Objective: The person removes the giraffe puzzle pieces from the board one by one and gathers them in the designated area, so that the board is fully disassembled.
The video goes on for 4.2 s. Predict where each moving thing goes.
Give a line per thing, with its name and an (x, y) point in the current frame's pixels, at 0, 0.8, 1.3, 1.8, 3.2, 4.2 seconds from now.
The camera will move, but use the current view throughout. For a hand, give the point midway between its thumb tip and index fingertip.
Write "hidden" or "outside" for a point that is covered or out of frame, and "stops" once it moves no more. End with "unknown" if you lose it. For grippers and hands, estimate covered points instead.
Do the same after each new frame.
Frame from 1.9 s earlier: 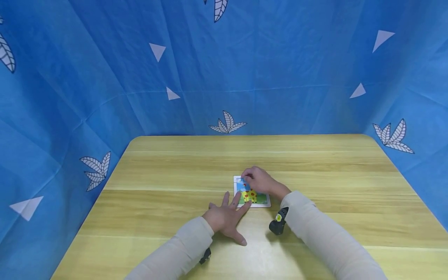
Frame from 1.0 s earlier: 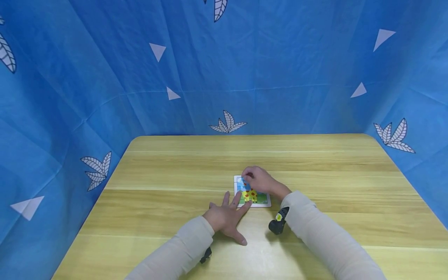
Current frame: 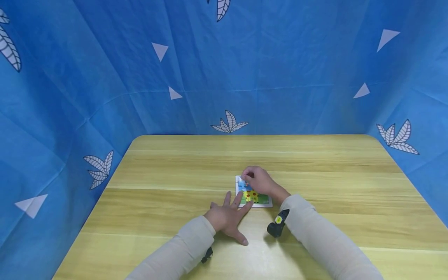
blue puzzle piece with white cloud: (242, 180) (255, 177) (271, 175) (288, 178) stops
right hand: (243, 177) (256, 173) (273, 169) (288, 173) (287, 172) (282, 169)

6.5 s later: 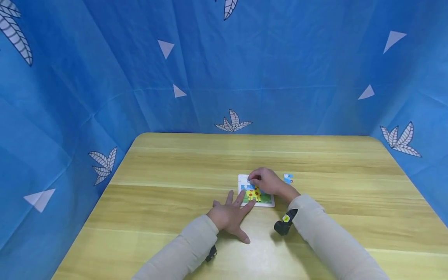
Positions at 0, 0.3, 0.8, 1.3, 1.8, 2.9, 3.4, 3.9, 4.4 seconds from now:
puzzle piece with giraffe head: (252, 181) (252, 181) (253, 179) (253, 179) (253, 180) (255, 178) (261, 177) (271, 175) (284, 176)
right hand: (251, 180) (251, 179) (251, 179) (251, 179) (251, 179) (255, 176) (261, 175) (271, 174) (285, 173)

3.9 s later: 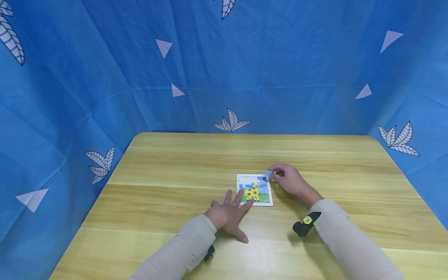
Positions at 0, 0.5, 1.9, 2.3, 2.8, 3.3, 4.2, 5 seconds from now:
puzzle piece with giraffe head: (269, 174) (282, 175) (298, 178) stops
right hand: (270, 173) (283, 172) (299, 175) (299, 174) (300, 174) (301, 172) (297, 168) (275, 176)

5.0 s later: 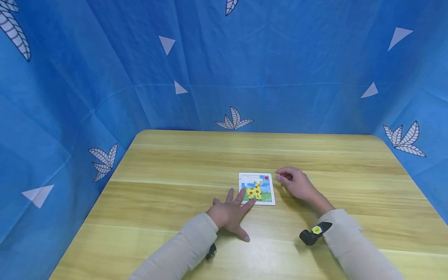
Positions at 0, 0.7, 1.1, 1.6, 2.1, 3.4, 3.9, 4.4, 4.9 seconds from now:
right hand: (277, 175) (266, 180) (264, 181) (263, 183) (263, 183) (262, 183) (265, 178) stops

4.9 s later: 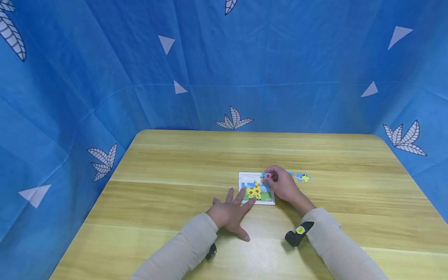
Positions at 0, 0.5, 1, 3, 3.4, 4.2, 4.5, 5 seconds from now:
blue puzzle piece with red dot: (267, 177) (269, 175) (278, 173) (317, 175) stops
right hand: (266, 176) (269, 173) (277, 170) (317, 171) (322, 173) stops

